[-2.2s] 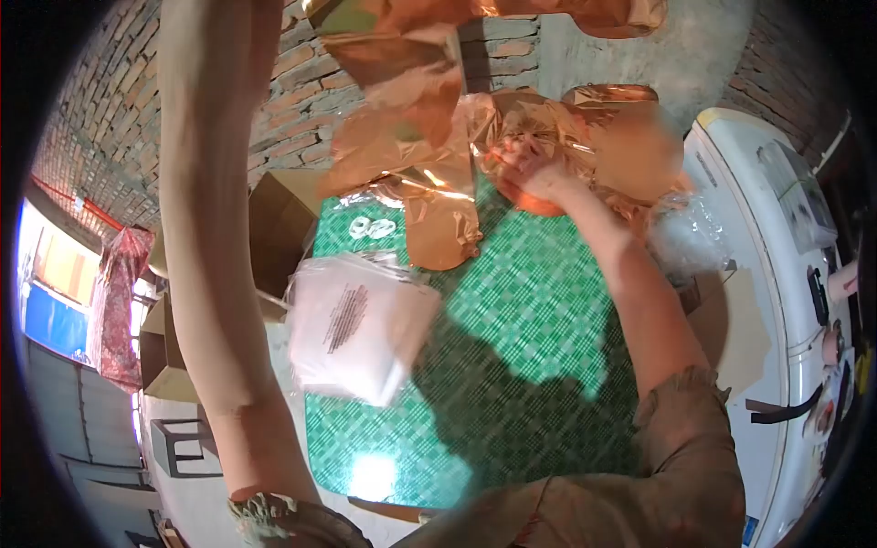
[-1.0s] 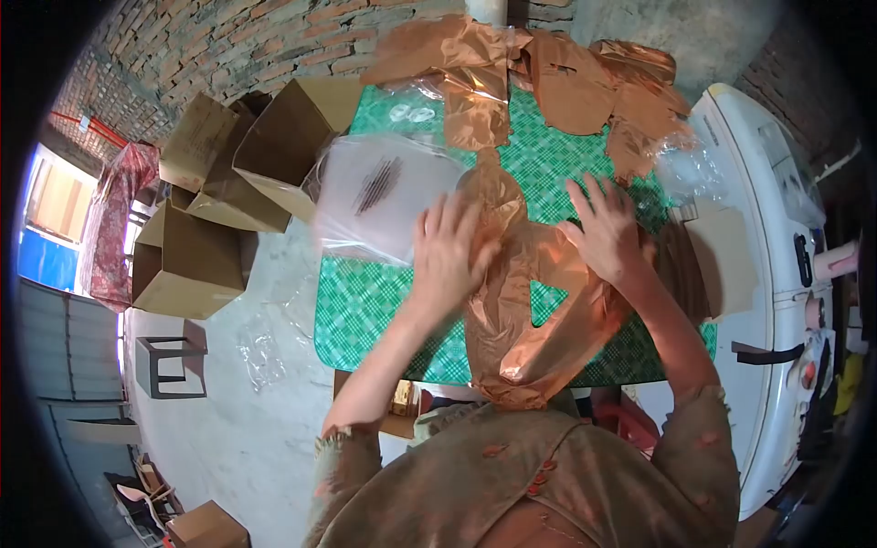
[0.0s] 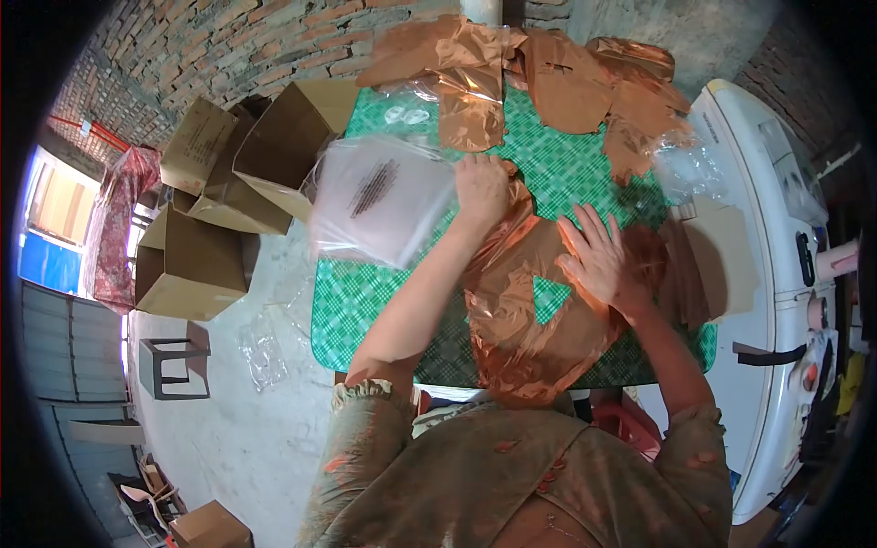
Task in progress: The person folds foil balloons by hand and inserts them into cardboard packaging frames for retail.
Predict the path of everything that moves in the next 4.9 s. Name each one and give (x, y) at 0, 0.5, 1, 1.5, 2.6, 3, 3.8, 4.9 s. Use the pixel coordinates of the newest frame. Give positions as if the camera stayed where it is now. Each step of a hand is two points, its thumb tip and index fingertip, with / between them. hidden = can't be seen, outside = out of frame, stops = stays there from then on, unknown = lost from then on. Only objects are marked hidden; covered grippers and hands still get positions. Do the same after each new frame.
copper foil letter A balloon: (528, 274) (515, 261) (504, 261) stops
left hand: (495, 177)/(492, 169) (433, 184)/(423, 181) (453, 150)/(453, 125) (461, 119)/(463, 122) (458, 112)/(459, 116) (459, 113)/(461, 117) (462, 104)/(467, 120) (459, 121)/(458, 123)
right hand: (564, 257)/(567, 217) (510, 154)/(500, 129) (497, 137)/(491, 132) (485, 114)/(499, 118) (483, 132)/(491, 128) (479, 117)/(489, 126) (480, 109)/(481, 99) (472, 102)/(479, 102)

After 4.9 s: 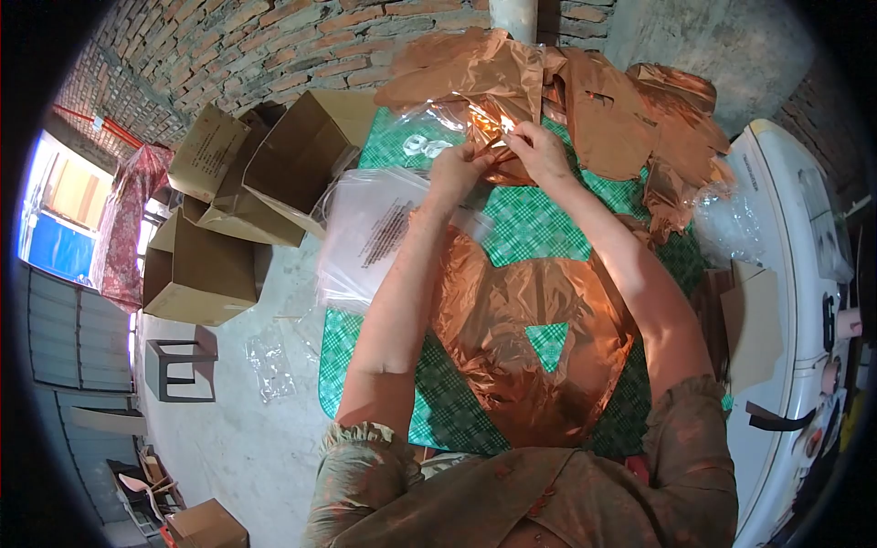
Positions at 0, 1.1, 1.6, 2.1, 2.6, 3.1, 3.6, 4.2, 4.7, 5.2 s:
copper foil letter balloon: (491, 89) (485, 85) (472, 56) (424, 26) (246, 37) outside (596, 358) (570, 505) (554, 488) (547, 472)
left hand: (488, 158)/(486, 159) (493, 131)/(489, 134) (444, 31)/(443, 31) outside unknown
right hand: (503, 138)/(511, 137) (502, 178)/(505, 171) (485, 132)/(484, 105) (473, 134)/(478, 104) (473, 131)/(476, 102) (475, 110)/outside (683, 295)/(664, 270) (689, 427)/(681, 407) (674, 441)/(672, 413) (629, 441)/(632, 406)

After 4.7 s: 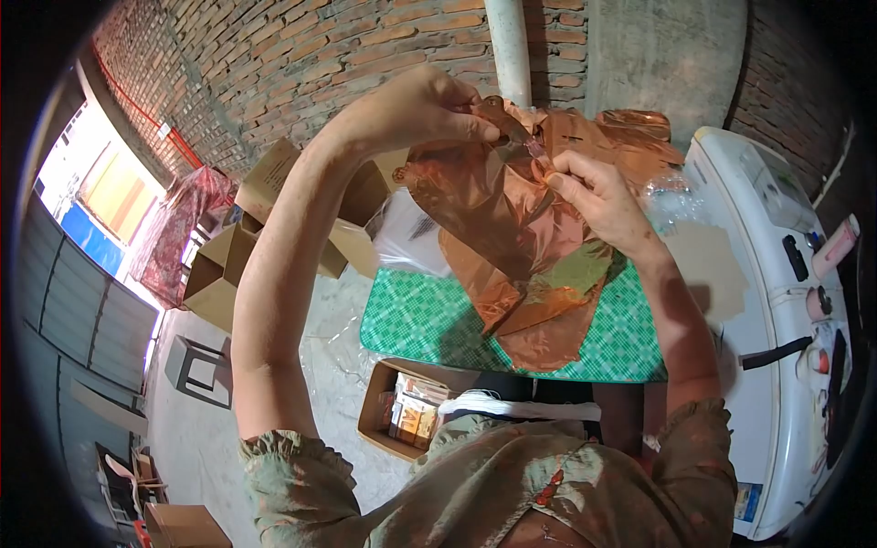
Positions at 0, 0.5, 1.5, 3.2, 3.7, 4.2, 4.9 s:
copper foil letter balloon: (504, 205) (502, 205) (530, 274) hidden hidden (542, 289) (545, 278)
left hand: (490, 136)/(476, 134) (487, 126)/(479, 122) (472, 326)/(473, 334) unknown
right hand: (549, 179)/(553, 181) (541, 201)/(541, 194) (586, 155)/(584, 153) unknown

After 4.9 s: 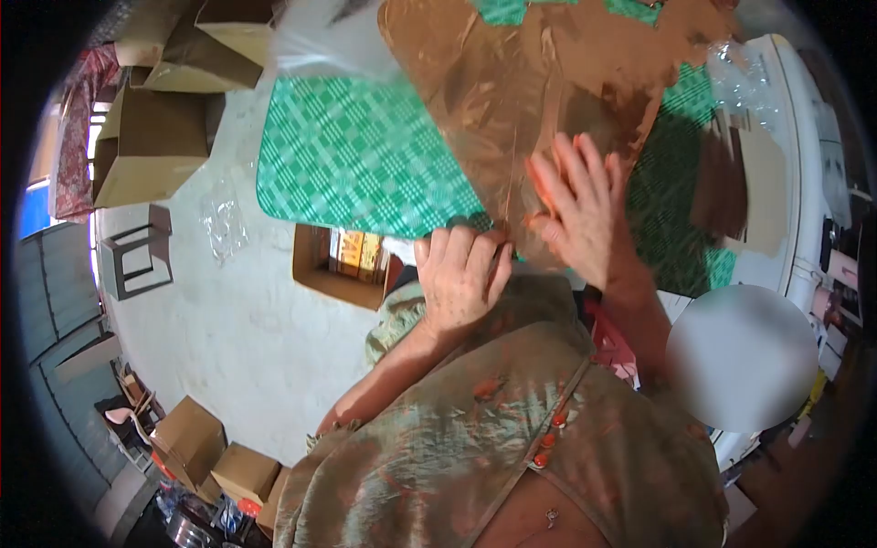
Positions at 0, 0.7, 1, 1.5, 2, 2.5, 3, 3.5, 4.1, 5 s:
copper foil letter balloon: (575, 110) (581, 108) (582, 110) (571, 103) (570, 106) (578, 114) (571, 132) (581, 124) (596, 121) (592, 120)
left hand: (505, 248)/(503, 237) (505, 250)/(502, 238) (506, 249)/(502, 239) (507, 250)/(501, 239) (506, 251)/(502, 238) (502, 251)/(498, 241) (462, 242)/(463, 232) (488, 253)/(489, 238) (540, 160)/(549, 109) (552, 145)/(563, 99)
right hand: (537, 220)/(538, 160) (572, 171)/(596, 120) (602, 132)/(620, 98) (591, 129)/(597, 93) (589, 132)/(604, 86) (586, 158)/(626, 118) (581, 207)/(614, 156) (544, 274)/(554, 217) (543, 276)/(551, 222) (541, 281)/(553, 222)

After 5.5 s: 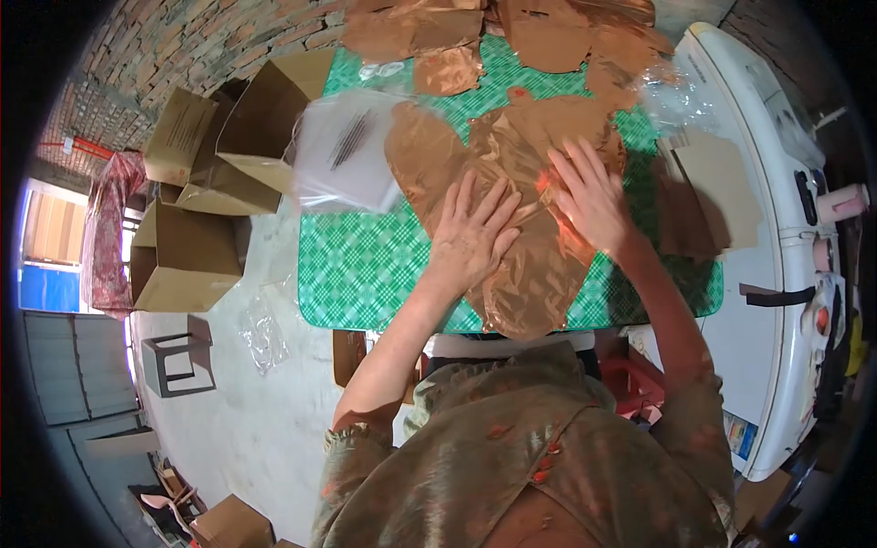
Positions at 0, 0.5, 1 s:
right hand: (555, 194)/(556, 152) (545, 131)/(541, 102) (497, 146)/(470, 141)

